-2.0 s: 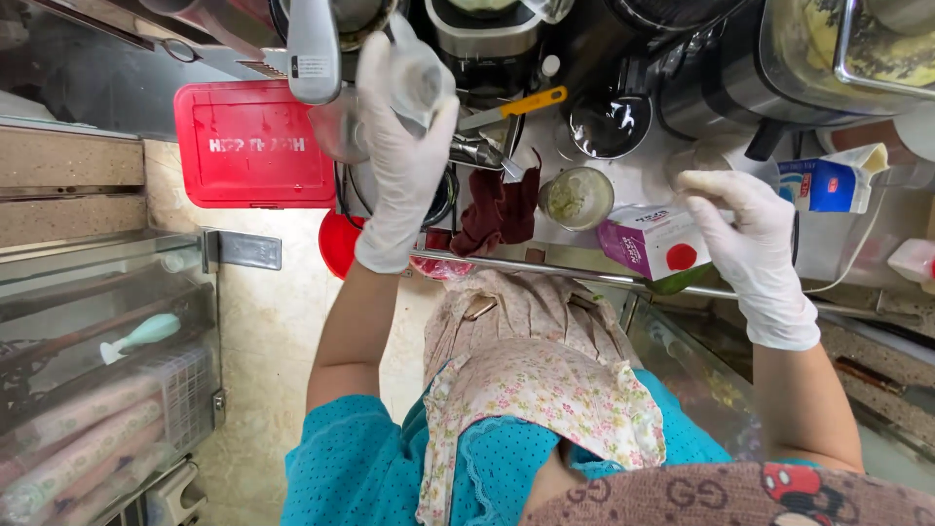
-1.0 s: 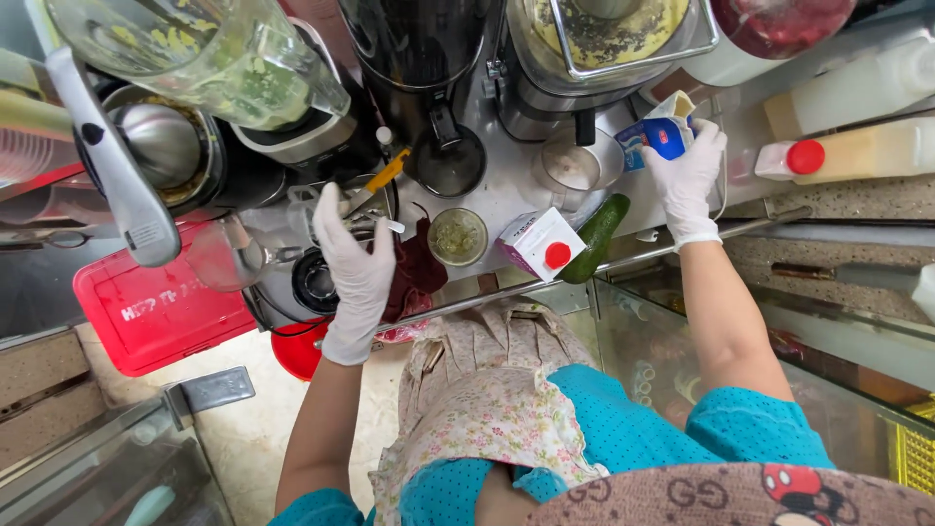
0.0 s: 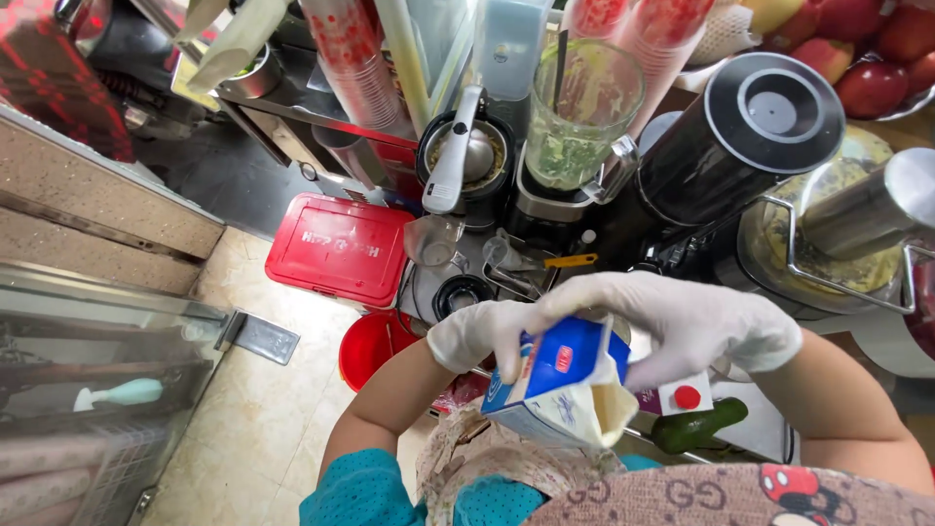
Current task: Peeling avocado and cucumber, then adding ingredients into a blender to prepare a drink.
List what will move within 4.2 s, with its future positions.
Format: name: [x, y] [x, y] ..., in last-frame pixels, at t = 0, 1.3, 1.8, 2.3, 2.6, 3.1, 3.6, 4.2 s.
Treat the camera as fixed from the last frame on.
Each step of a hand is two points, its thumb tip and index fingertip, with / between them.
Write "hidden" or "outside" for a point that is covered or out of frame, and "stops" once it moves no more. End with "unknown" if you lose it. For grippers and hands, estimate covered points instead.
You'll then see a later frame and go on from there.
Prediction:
blue creamer carton: [562, 383] [511, 126] [511, 121] [515, 113] [513, 113] [520, 109] [521, 108] [585, 216]
metal spoon: [560, 70] [644, 145] [633, 142] [636, 139] [638, 141] [645, 136] [641, 138] hidden
left hand: [507, 393]/[579, 371] [509, 173]/[479, 89] [510, 166]/[483, 82] [515, 159]/[494, 75] [517, 156]/[492, 74] [521, 155]/[492, 68] [522, 154]/[497, 68] [607, 257]/[579, 184]
right hand: [624, 391]/[549, 312] [685, 169]/[680, 168] [687, 155]/[665, 159] [692, 155]/[667, 161] [696, 156]/[671, 162] [679, 159]/[670, 157] [709, 154]/[683, 157] [708, 212]/[689, 204]

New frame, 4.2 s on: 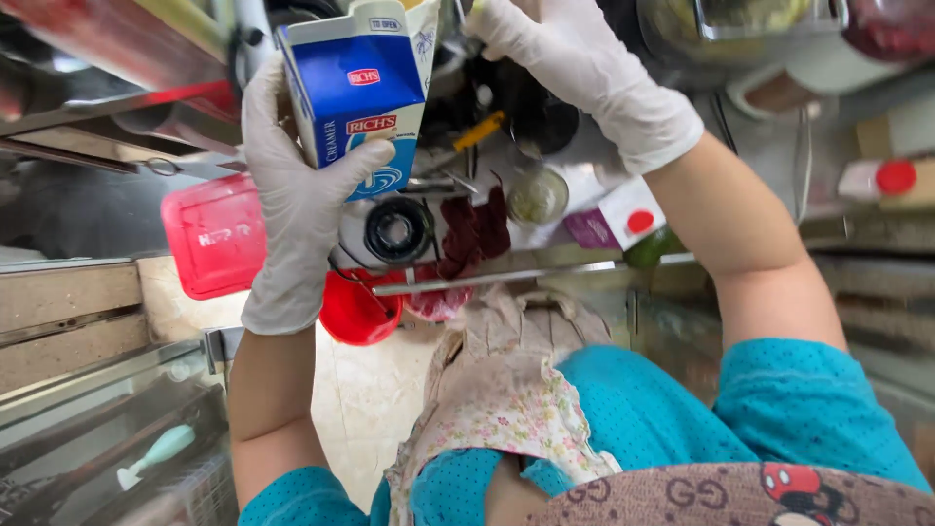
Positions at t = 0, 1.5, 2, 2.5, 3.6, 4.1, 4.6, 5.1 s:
blue creamer carton: [358, 99] [677, 205] [691, 204] stops
squeeze bottle of condensed milk: [903, 139] [903, 139] outside [754, 259] [272, 90] outside outside outside
left hand: [399, 149]/[308, 64] [668, 235]/[622, 203] [745, 314]/[707, 270] [696, 307]/[725, 191] [263, 169]/[153, 131] [36, 37]/outside outside [129, 18]/outside
right hand: [479, 19]/[472, 10] outside outside [725, 293]/[873, 197] unknown

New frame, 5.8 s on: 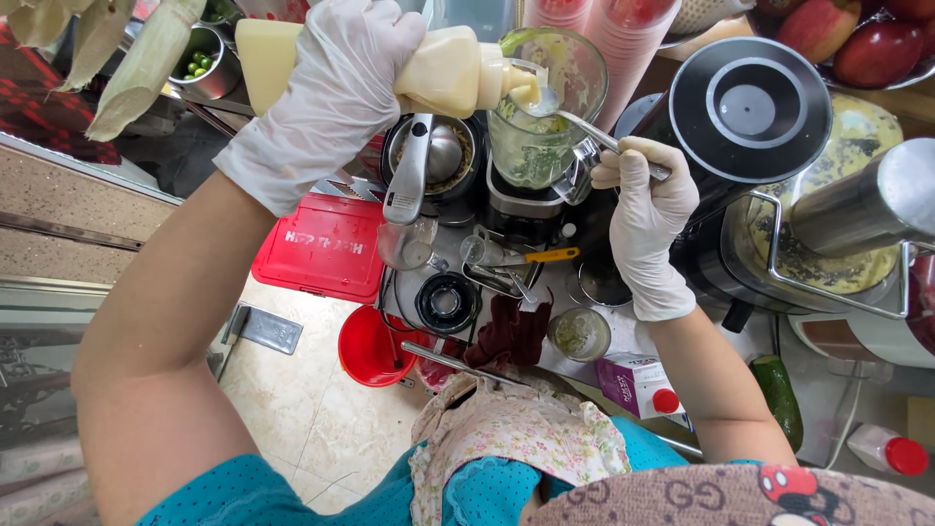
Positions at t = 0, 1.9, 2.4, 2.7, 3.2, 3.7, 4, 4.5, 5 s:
metal spoon: [587, 129] hidden hidden [636, 64] [636, 64] [636, 64] [636, 64] [636, 64] hidden
squeeze bottle of condensed milk: [387, 69] [462, 101] [588, 165] [826, 318] outside outside stops
squeeze bottle of clear syrup: outside outside outside outside outside outside outside outside [581, 327]
left hand: [408, 79]/[396, 50] [467, 128]/[439, 73] [595, 203]/[562, 146] [747, 349]/[750, 272] [856, 429]/[934, 362] [873, 434]/[922, 376] [888, 436]/[932, 381] [885, 439]/outside [603, 376]/[612, 291]

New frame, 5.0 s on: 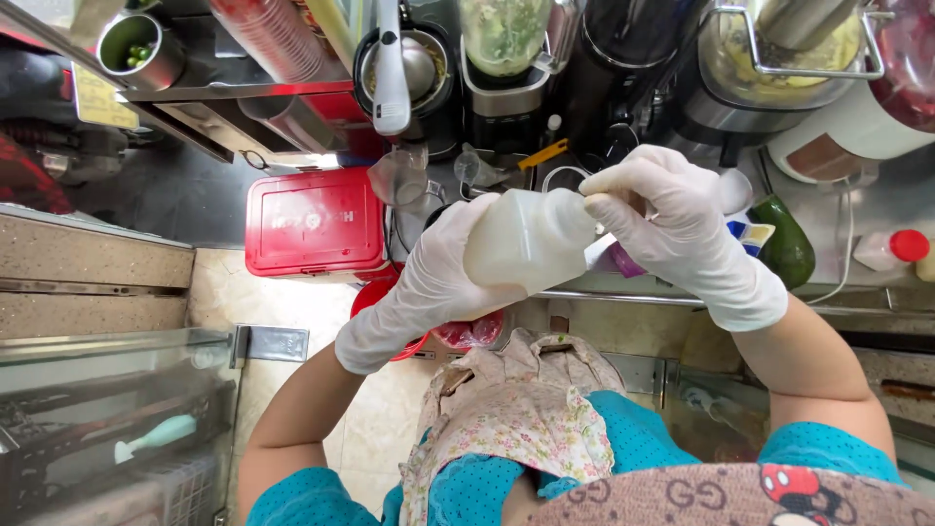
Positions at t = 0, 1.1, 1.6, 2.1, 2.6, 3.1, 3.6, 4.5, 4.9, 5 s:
squeeze bottle of clear syrup: [523, 245] [370, 162] [207, 9] outside outside outside outside outside outside outside
left hand: [524, 294]/[510, 201] [387, 217]/[325, 100] [247, 42]/outside [239, 6]/outside outside outside outside [259, 0]/outside outside outside
right hand: [595, 202]/[608, 179] outside outside outside outside outside outside outside outside outside

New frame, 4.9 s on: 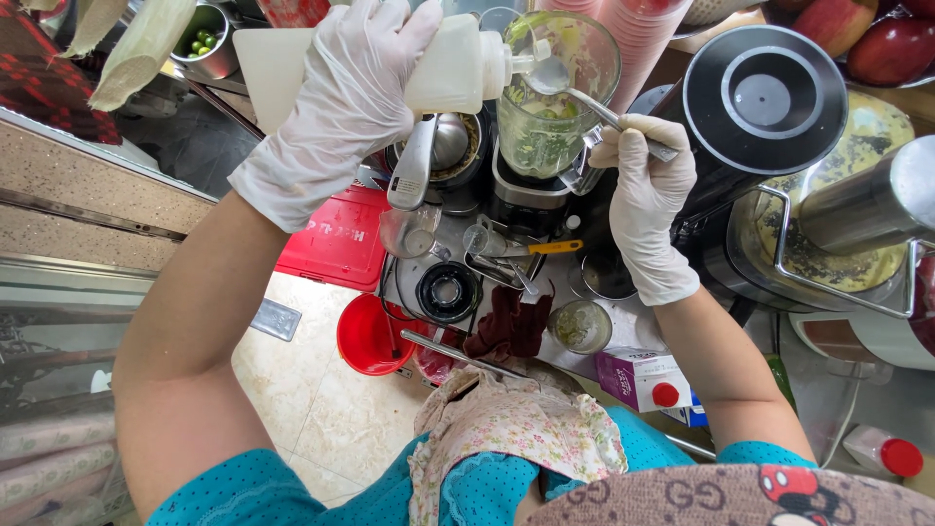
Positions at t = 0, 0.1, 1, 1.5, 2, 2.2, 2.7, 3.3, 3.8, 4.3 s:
metal spoon: [590, 104] [591, 104] [585, 72] [585, 72] [585, 72] [585, 72] hidden hidden hidden hidden
squeeze bottle of clear syrup: [387, 70] [387, 68] [519, 163] [618, 295] [680, 335] [775, 347] outside hidden hidden hidden
small glass bottle: [570, 231] [570, 231] [570, 231] [570, 231] [570, 231] [570, 231] [564, 236] [557, 242] [548, 245] [550, 296]
small white bottle cap: [574, 222] [574, 222] [574, 222] [574, 222] [574, 222] [574, 222] [568, 227] [561, 233] [568, 252] [579, 277]
left hand: [405, 86]/[428, 12] [402, 82]/[428, 9] [530, 201]/[512, 112] [609, 331]/[622, 246] [651, 370]/[681, 293] [724, 396]/[762, 298] [637, 289]/[644, 238] [576, 240]/[580, 206] [556, 240]/[553, 232] [538, 312]/[526, 251]
right hand: [628, 134]/[628, 124] [627, 133]/[626, 122] [646, 130]/[647, 64] [703, 300]/[723, 259] [772, 351]/[785, 327] [734, 401]/[917, 326] outside [908, 383]/[932, 378] [638, 310]/[649, 284] [536, 301]/[541, 258]

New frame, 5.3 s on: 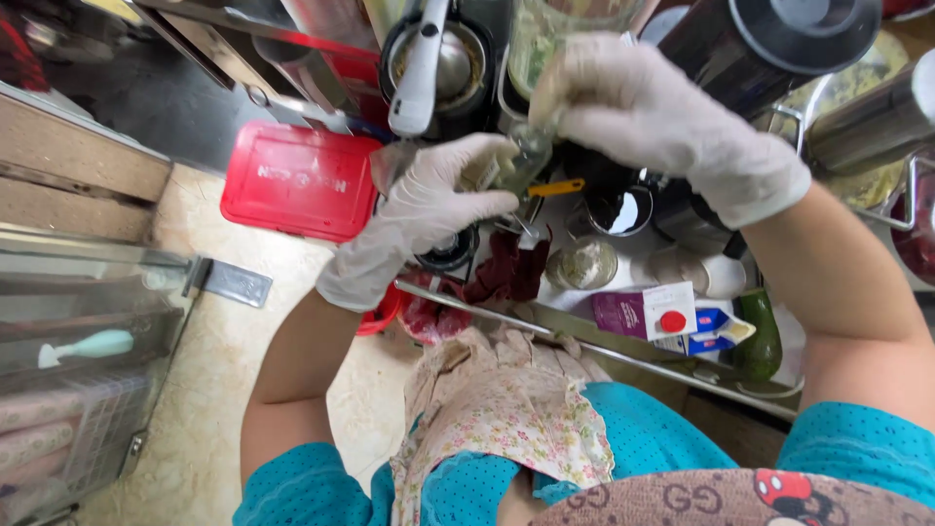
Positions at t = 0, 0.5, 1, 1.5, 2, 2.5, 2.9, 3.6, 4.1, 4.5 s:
small glass bottle: [508, 161] [451, 118] [378, 40] outside outside outside outside outside outside outside
left hand: [514, 206]/[515, 155] [459, 165]/[450, 108] [401, 94]/[368, 19] [419, 18]/outside outside outside outside outside outside outside

